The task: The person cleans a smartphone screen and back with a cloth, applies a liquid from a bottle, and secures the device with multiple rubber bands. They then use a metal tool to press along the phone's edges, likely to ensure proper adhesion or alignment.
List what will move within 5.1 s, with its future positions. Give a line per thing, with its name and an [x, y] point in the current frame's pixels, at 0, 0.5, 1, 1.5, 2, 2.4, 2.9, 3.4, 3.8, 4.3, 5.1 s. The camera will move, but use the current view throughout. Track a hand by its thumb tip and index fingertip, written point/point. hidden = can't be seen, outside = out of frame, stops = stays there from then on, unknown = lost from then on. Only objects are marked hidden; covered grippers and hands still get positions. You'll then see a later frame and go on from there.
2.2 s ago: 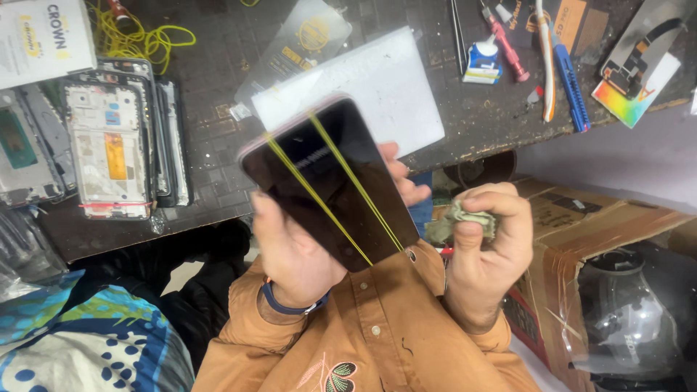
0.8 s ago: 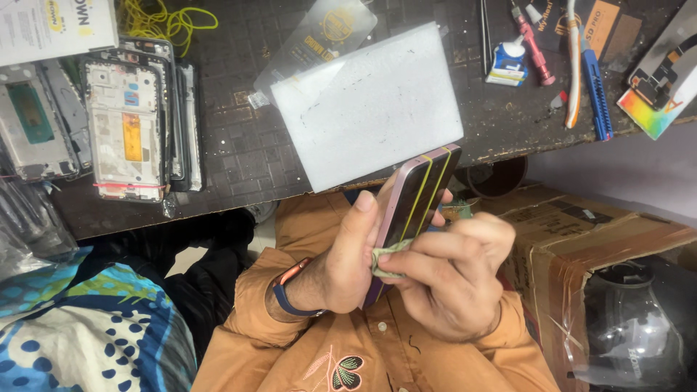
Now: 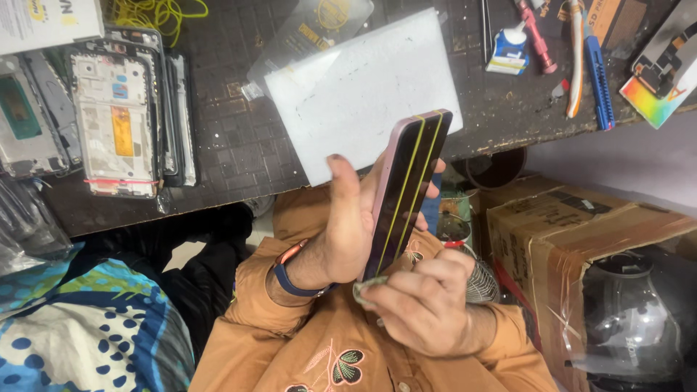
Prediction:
pink smartphone: [405, 196] [396, 179] [372, 171] [381, 198] [381, 204] [379, 200] [396, 203] [407, 210] [399, 204] [378, 199] [377, 201]
green cloth: [369, 291] [385, 252] [459, 276] [431, 289] [425, 262] [434, 270] [444, 264] [456, 279] [448, 263] [432, 255] [437, 264]
left hand: [324, 162]/[425, 135] [351, 141]/[421, 124] [300, 125]/[399, 109] [388, 205]/[390, 139] [413, 230]/[392, 147] [412, 238]/[393, 155] [426, 250]/[403, 169] [436, 260]/[420, 175] [431, 254]/[412, 174] [417, 237]/[396, 166] [412, 241]/[388, 163]
right hand: [370, 300]/[373, 287] [378, 257]/[383, 250] [474, 287]/[477, 268] [424, 296]/[427, 280] [416, 264]/[426, 249] [417, 272]/[435, 259] [419, 268]/[444, 258] [451, 268]/[453, 261] [432, 261]/[453, 254] [415, 256]/[438, 252] [412, 259]/[436, 252]

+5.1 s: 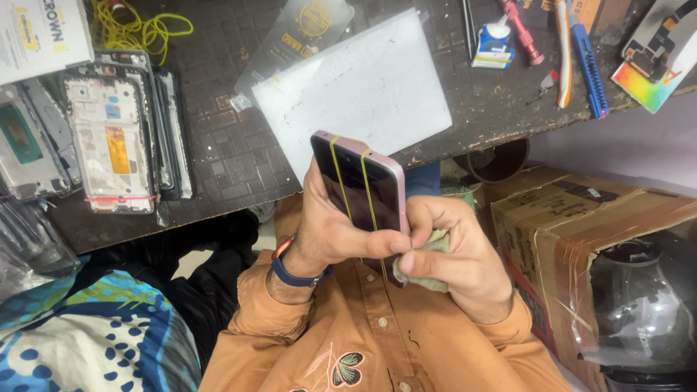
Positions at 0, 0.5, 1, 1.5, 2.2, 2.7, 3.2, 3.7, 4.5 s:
pink smartphone: [363, 205] [362, 187] [323, 174] [351, 184] [360, 181] [366, 181] [336, 169] [355, 193] [356, 196]
green cloth: [427, 264] [418, 278] [449, 247] [428, 226] [398, 212] [405, 200] [443, 248] [450, 262] [408, 265]
left hand: [399, 242]/[372, 167] [394, 236]/[371, 140] [276, 174]/[352, 106] [293, 168]/[390, 112] [314, 174]/[400, 119] [322, 170]/[401, 118] [266, 134]/[371, 92] [312, 169]/[367, 134] [375, 192]/[368, 144]
right hand: [402, 260]/[426, 252] [391, 284]/[415, 275] [444, 253]/[446, 234] [412, 212]/[436, 210] [398, 198]/[396, 188] [394, 192]/[393, 181] [431, 246]/[442, 235] [435, 256]/[457, 245] [394, 248]/[405, 239]

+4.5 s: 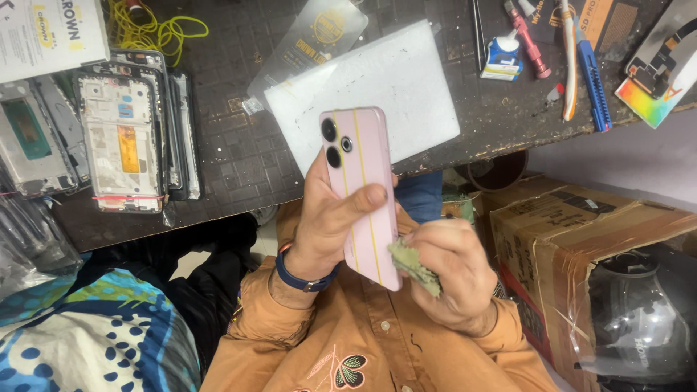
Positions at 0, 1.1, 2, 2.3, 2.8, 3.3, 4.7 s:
pink smartphone: [363, 196] [368, 198] [359, 195] [370, 196] [352, 193] [351, 180] [369, 224]
green cloth: [414, 265] [440, 253] [418, 263] [420, 245] [466, 200] outside outside
left hand: [382, 192]/[375, 145] [394, 204]/[376, 145] [389, 194]/[370, 135] [396, 201]/[378, 142] [367, 190]/[359, 140] [384, 185]/[364, 148] [340, 261]/[407, 177]
right hand: [398, 249]/[410, 240] [416, 226]/[434, 227] [409, 245]/[410, 235] [405, 234]/[414, 227] [459, 196]/[461, 182] [407, 179]/[405, 155] [153, 13]/[130, 11]

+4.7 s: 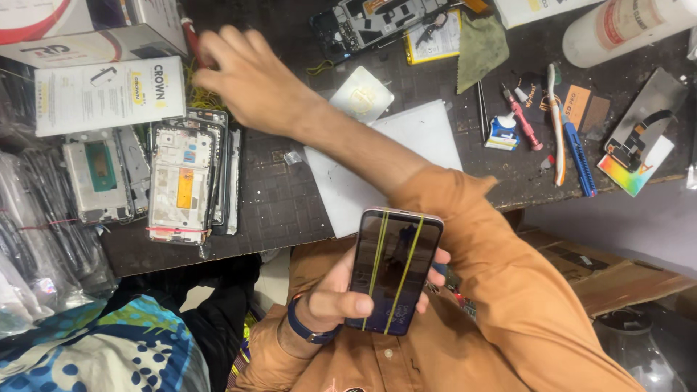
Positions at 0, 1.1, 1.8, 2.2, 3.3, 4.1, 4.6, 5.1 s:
pink smartphone: [392, 272] [405, 273] [369, 211] [381, 214] [399, 236] [379, 265] [401, 270] [418, 269]
yellow rubber band: hidden hidden [437, 124] [449, 134] [420, 174] [379, 240] [432, 233] [406, 270]
small bunch of yellow rubber bands: hidden [390, 115] [416, 107] stops
left hand: [367, 303]/[425, 233] [348, 224]/[430, 204] [324, 172]/[388, 158] [342, 167]/[393, 147] [364, 182]/[426, 174] [363, 212]/[412, 230] [406, 292]/[429, 235] [412, 294]/[428, 233]
right hand: [223, 87]/[205, 84] [388, 107]/[386, 99] [439, 123]/[450, 115] [440, 140]/[450, 140] [453, 209]/[422, 177] [426, 271]/[401, 246] [486, 203]/[467, 193] [415, 297]/[411, 278]

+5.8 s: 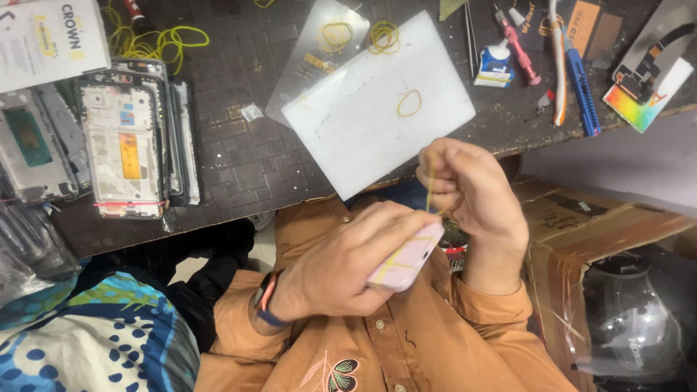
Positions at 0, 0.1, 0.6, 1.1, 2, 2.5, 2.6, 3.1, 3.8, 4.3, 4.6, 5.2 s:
pink smartphone: [403, 256] [375, 236] [396, 211] [372, 236] [374, 229] [396, 200] [409, 211] [376, 232] [362, 221] [375, 227] [345, 245] [359, 247]
yellow rubber band: [429, 201] [398, 223] [389, 209] [386, 206] [382, 195] [330, 201] [355, 242] [374, 276] [364, 274] [371, 276] [325, 287] [366, 285]
yellow rubber band: [409, 103] [409, 103] [409, 103] [409, 103] [409, 103] [409, 103] [409, 103] [409, 103] [402, 144] [412, 169] [450, 202] [415, 196]
left hand: [396, 268]/[423, 209] [392, 256]/[407, 197] [407, 236]/[398, 183] [360, 203]/[395, 173] [335, 189]/[400, 167] [267, 204]/[331, 176] [282, 183]/[359, 206] [328, 175]/[421, 195] [311, 165]/[385, 142] [325, 173]/[398, 179] [314, 187]/[376, 204] [354, 237]/[392, 198]
right hand: [463, 144]/[448, 174] [446, 179]/[423, 190] [394, 269]/[384, 238] [425, 211]/[415, 178] [419, 201]/[429, 167] [458, 197]/[456, 181] [469, 185]/[460, 173] [426, 94]/[429, 79] [415, 138]/[418, 138] [445, 155]/[440, 177] [559, 156]/[532, 131] [522, 142]/[500, 172]

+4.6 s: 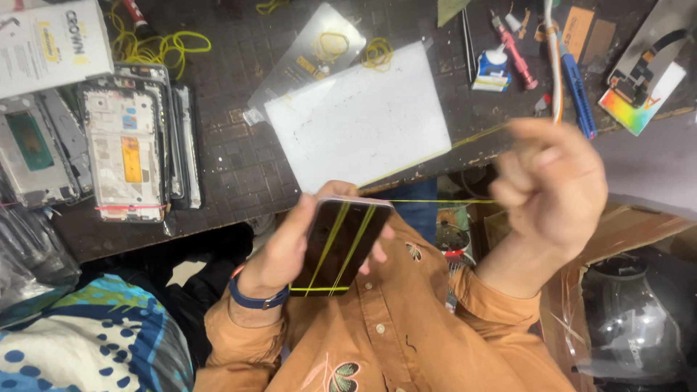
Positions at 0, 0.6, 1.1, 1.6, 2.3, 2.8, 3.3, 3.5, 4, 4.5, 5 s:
pink smartphone: [339, 246] [351, 247] [397, 228] [393, 238] [405, 270] [399, 222] [362, 245] [365, 247] [366, 252] [365, 259] [374, 212]
yellow rubber band: [319, 289] [359, 285] hidden hidden hidden hidden [355, 299] [353, 299] [353, 306] [349, 311] [352, 260]
yellow rubber band: [441, 200] [407, 195] [392, 225] [388, 241] [438, 211] [390, 221] [367, 205] [375, 213] [378, 213] [380, 222] [392, 178]
left hand: [306, 189]/[369, 204] [345, 238]/[383, 198] [390, 257]/[399, 193] [404, 262]/[415, 213] [397, 281]/[425, 224] [383, 255]/[385, 192] [355, 224]/[386, 189] [342, 217]/[379, 180] [337, 208]/[370, 163] [341, 212]/[388, 182] [338, 190]/[399, 196]
right hand: [547, 151]/[519, 127] [511, 138]/[490, 168] [398, 260]/[393, 242] [396, 252]/[398, 240] [459, 143]/[456, 179] [379, 290]/[391, 263] [417, 209]/[412, 174] [412, 212]/[406, 184] [410, 211]/[408, 190] [414, 215]/[410, 201] [421, 153]/[400, 159]

